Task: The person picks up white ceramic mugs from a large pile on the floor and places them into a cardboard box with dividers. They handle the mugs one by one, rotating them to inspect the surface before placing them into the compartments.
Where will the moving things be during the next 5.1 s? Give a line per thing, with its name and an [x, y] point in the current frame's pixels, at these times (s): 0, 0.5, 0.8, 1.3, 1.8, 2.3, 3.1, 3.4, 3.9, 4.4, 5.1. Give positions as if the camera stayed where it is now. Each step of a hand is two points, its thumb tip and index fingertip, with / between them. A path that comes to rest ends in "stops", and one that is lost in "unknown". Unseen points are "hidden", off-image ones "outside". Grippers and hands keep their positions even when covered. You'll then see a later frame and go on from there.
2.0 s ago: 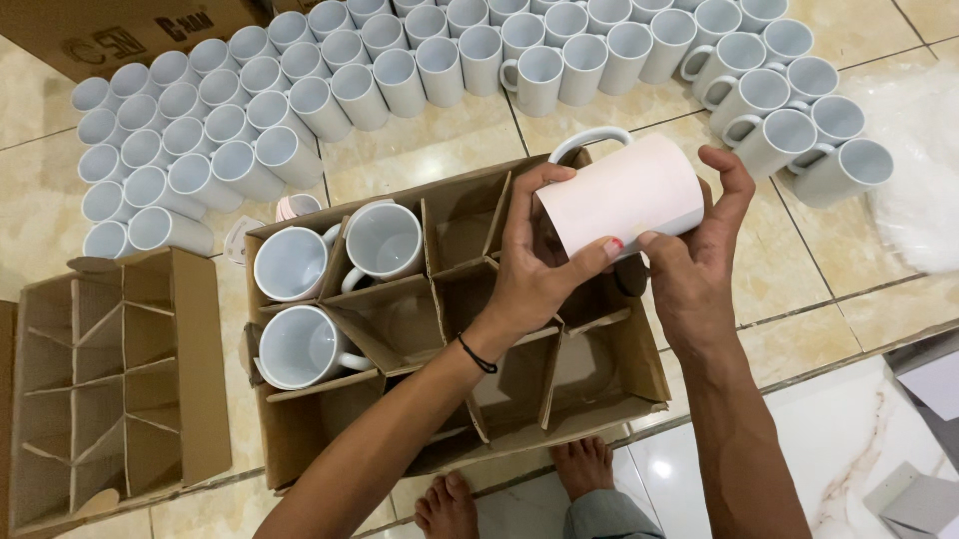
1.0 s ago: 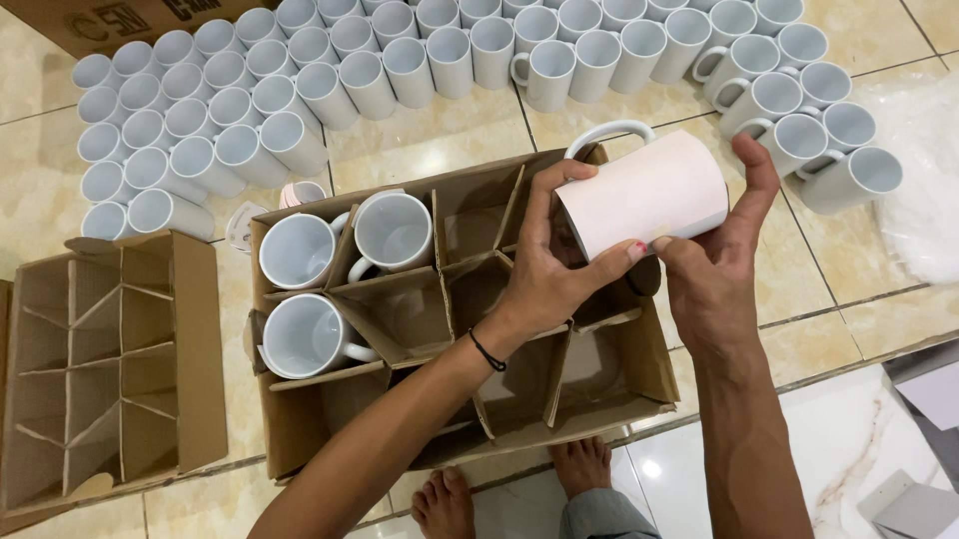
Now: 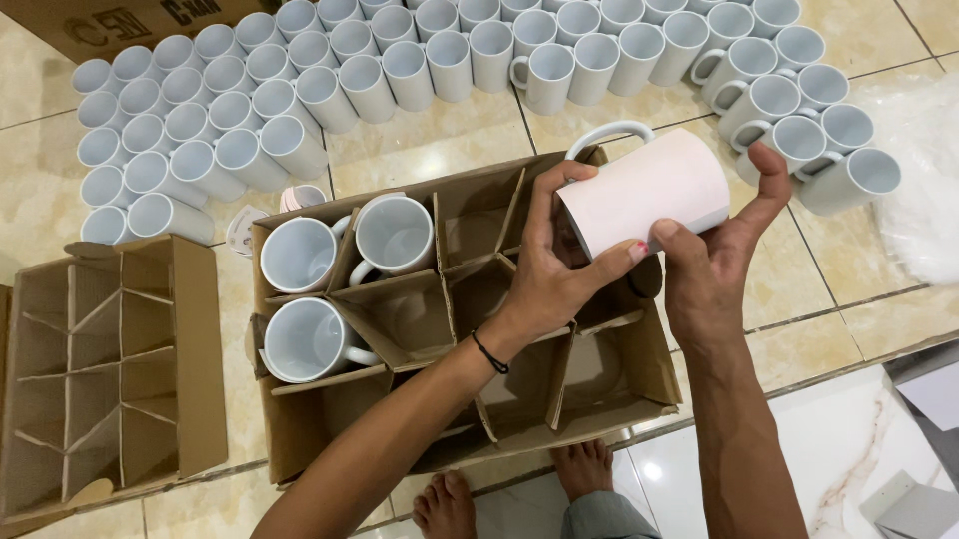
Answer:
white ceramic mug: [643, 196] [637, 195] [631, 196] [628, 196] [665, 227] [672, 241] [637, 239] [608, 233] [597, 223] stops
pale pink transfer paper: [644, 195] [635, 188] [629, 186] [625, 183] [666, 241] [674, 260] [636, 259] [608, 247] [597, 238] stops
left hand: [635, 251]/[592, 179] [623, 244]/[586, 175] [615, 233]/[580, 171] [610, 231]/[577, 170] [641, 290]/[628, 203] [626, 269]/[630, 180] [590, 225]/[604, 191] [565, 213]/[577, 185] [559, 204]/[572, 170] stops
right hand: [664, 225]/[752, 152] [680, 234]/[733, 160] [651, 229]/[730, 165] [656, 242]/[722, 166] [751, 185]/[697, 189] [751, 216]/[714, 186] [711, 224]/[692, 183] [783, 213]/[777, 181] [633, 274]/[637, 275] [646, 283]/[661, 278] [695, 278]/[727, 259]

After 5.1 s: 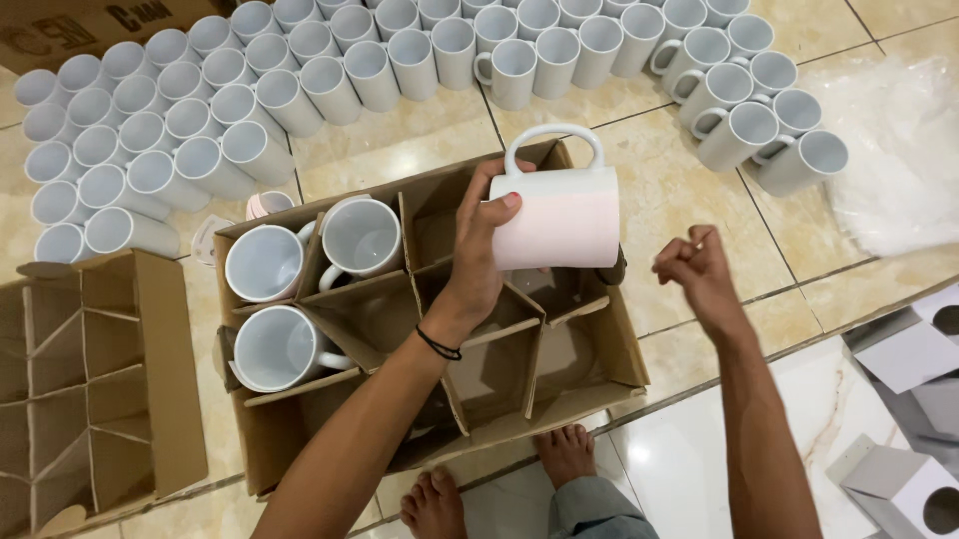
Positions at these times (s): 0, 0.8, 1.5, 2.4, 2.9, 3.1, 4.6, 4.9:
white ceramic mug: [554, 217] [564, 231] [576, 237] [574, 236] [522, 240] [502, 211] [494, 172] [498, 172]
pale pink transfer paper: [556, 231] [566, 247] [577, 253] [575, 253] [509, 261] [483, 216] [480, 165] [485, 165]
left hand: [515, 200]/[529, 165] [526, 207]/[535, 183] [538, 215]/[538, 201] [536, 222]/[540, 196] [477, 170]/[495, 122] [390, 131]/[416, 94] [486, 213]/[408, 107] [491, 214]/[417, 113]
right hand: [664, 263]/[692, 242] [560, 208]/[547, 201] [573, 202]/[537, 202] [570, 212]/[571, 222] [542, 199]/[556, 195] [548, 187]/[580, 185] [532, 190]/[578, 133] [544, 167]/[586, 128]

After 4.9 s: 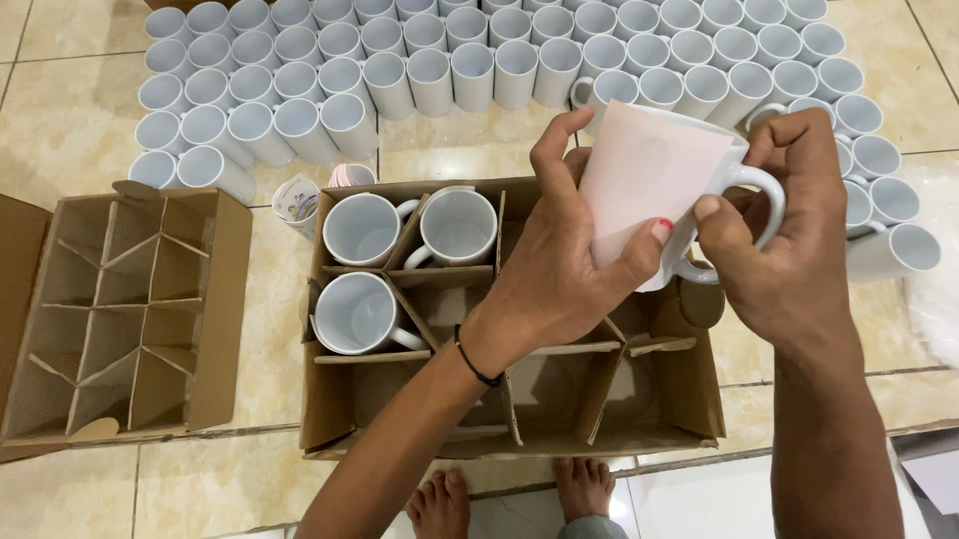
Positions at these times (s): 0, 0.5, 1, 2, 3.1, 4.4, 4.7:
white ceramic mug: [659, 192] [659, 189] [668, 187] [611, 155] [107, 223] [118, 197] [356, 220]
pale pink transfer paper: [647, 183] [649, 181] [655, 190] [508, 114] [58, 261] [63, 231] [240, 173]
pale pink transfer paper: hidden hidden hidden hidden hidden [216, 102] [369, 234]
left hand: [659, 231]/[594, 119] [660, 227]/[594, 119] [671, 238]/[590, 125] [482, 149]/[564, 91] [63, 232]/[94, 199] [146, 234]/[93, 158] [349, 262]/[346, 175]
right hand: [705, 197]/[756, 169] [689, 221]/[753, 173] [761, 214]/[750, 143] [614, 258]/[700, 146] [312, 189]/[284, 174] [233, 94]/[256, 99] [430, 272]/[373, 192]

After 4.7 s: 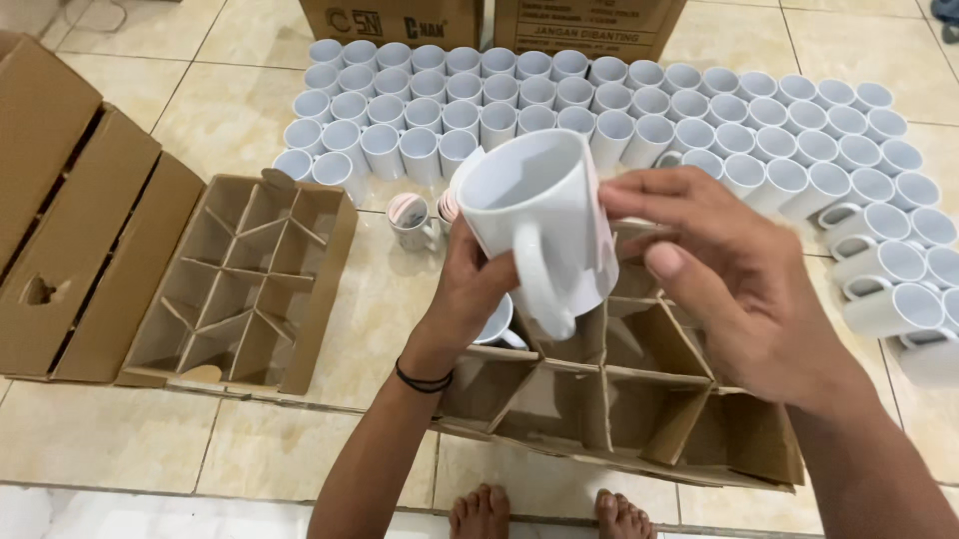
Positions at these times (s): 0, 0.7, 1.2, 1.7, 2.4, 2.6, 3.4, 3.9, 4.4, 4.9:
white ceramic mug: [539, 222] [709, 277] [704, 285] [726, 296] [740, 336] [723, 324] [727, 331] [726, 334] [720, 329] [702, 331]
pale pink transfer paper: [466, 172] [650, 227] [650, 233] [659, 257] hidden hidden hidden hidden hidden hidden
pale pink transfer paper: [602, 225] [759, 273] [755, 271] [769, 272] [755, 306] [732, 296] [735, 311] [735, 315] [728, 308] [711, 306]
left hand: [534, 252]/[533, 188] [708, 298]/[701, 240] [691, 300]/[701, 253] [718, 321]/[707, 265] [726, 309]/[724, 272] [705, 298]/[699, 263] [709, 320]/[706, 271] [709, 325]/[706, 277] [705, 311]/[704, 281] [686, 304]/[686, 288]
right hand: [656, 256]/[604, 198] [777, 297]/[773, 262] [781, 294]/[756, 259] [804, 281]/[755, 247] [759, 317]/[733, 283] [777, 321]/[757, 283] [763, 351]/[769, 298] [764, 356]/[769, 303] [824, 314]/[758, 294] [922, 316]/[876, 304]

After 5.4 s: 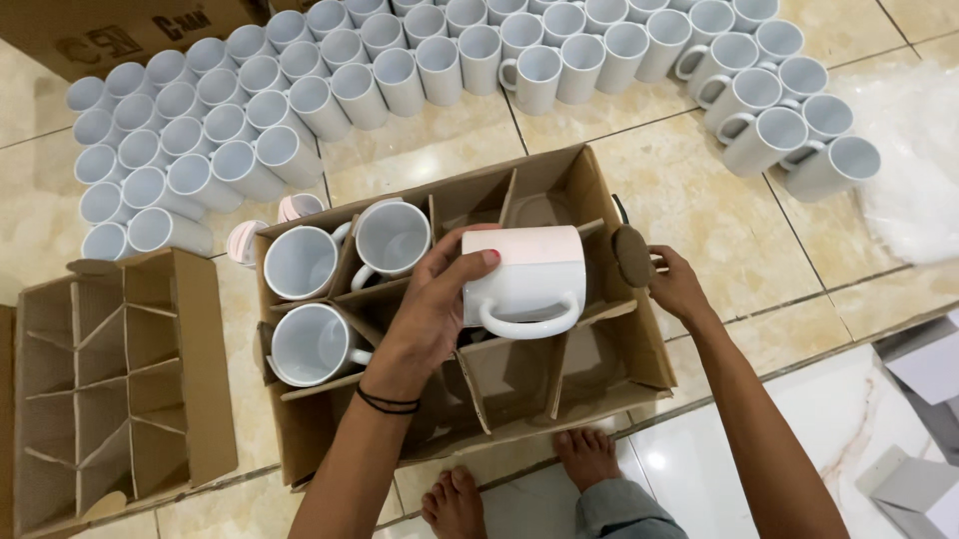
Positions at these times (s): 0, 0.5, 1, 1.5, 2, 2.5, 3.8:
white ceramic mug: [523, 277] [525, 277] [524, 276] [524, 273] [531, 259] [534, 267] [542, 264]
pale pink transfer paper: [523, 247] [526, 247] [524, 246] [522, 243] [535, 250] [539, 265] [540, 256]
left hand: [498, 257]/[498, 227] [499, 258]/[499, 226] [497, 258]/[498, 228] [491, 256]/[499, 229] [528, 294]/[491, 228] [541, 315]/[491, 248] [538, 313]/[491, 236]
right hand: [638, 265]/[643, 252] [647, 262]/[645, 261] [652, 289]/[657, 280] [722, 234]/[758, 229] [572, 296]/[613, 322] [568, 303]/[627, 323] [597, 292]/[632, 244]

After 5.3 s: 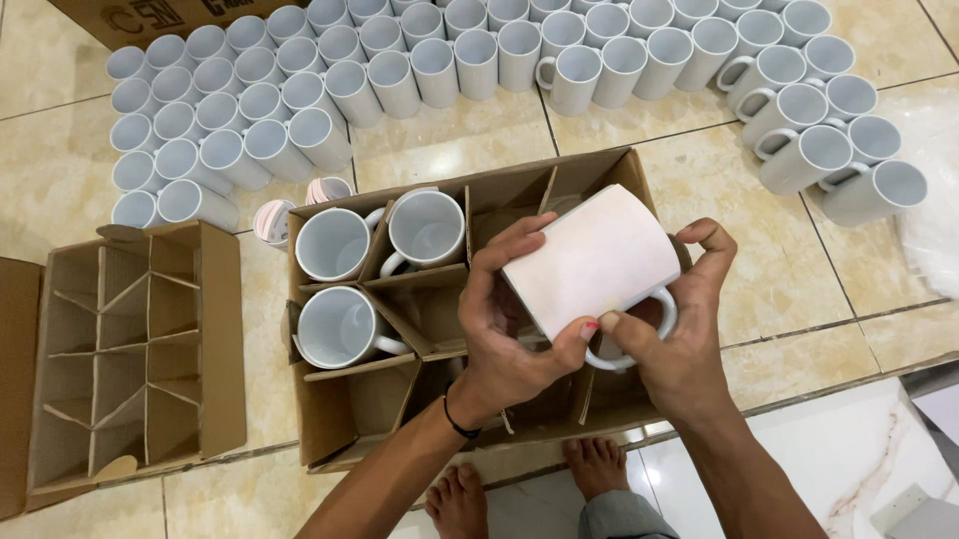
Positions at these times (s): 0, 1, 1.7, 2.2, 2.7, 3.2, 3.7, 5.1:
white ceramic mug: [590, 265] [586, 260] [608, 282] [631, 306] [601, 291] [591, 296] [584, 301] [560, 291]
pale pink transfer paper: [590, 262] [585, 254] [609, 274] [635, 313] [599, 303] [590, 309] [582, 315] [558, 299]
left hand: [594, 323]/[536, 242] [584, 310]/[534, 227] [584, 324]/[566, 238] [598, 367]/[606, 259] [550, 267]/[560, 231] [550, 269]/[557, 247] [541, 271]/[552, 247] [520, 259]/[538, 236]
right hand: [611, 327]/[681, 250] [609, 326]/[666, 255] [729, 246]/[621, 238] [689, 277]/[648, 259] [657, 281]/[645, 247] [657, 278]/[637, 252] [646, 283]/[634, 263] [674, 293]/[679, 279]

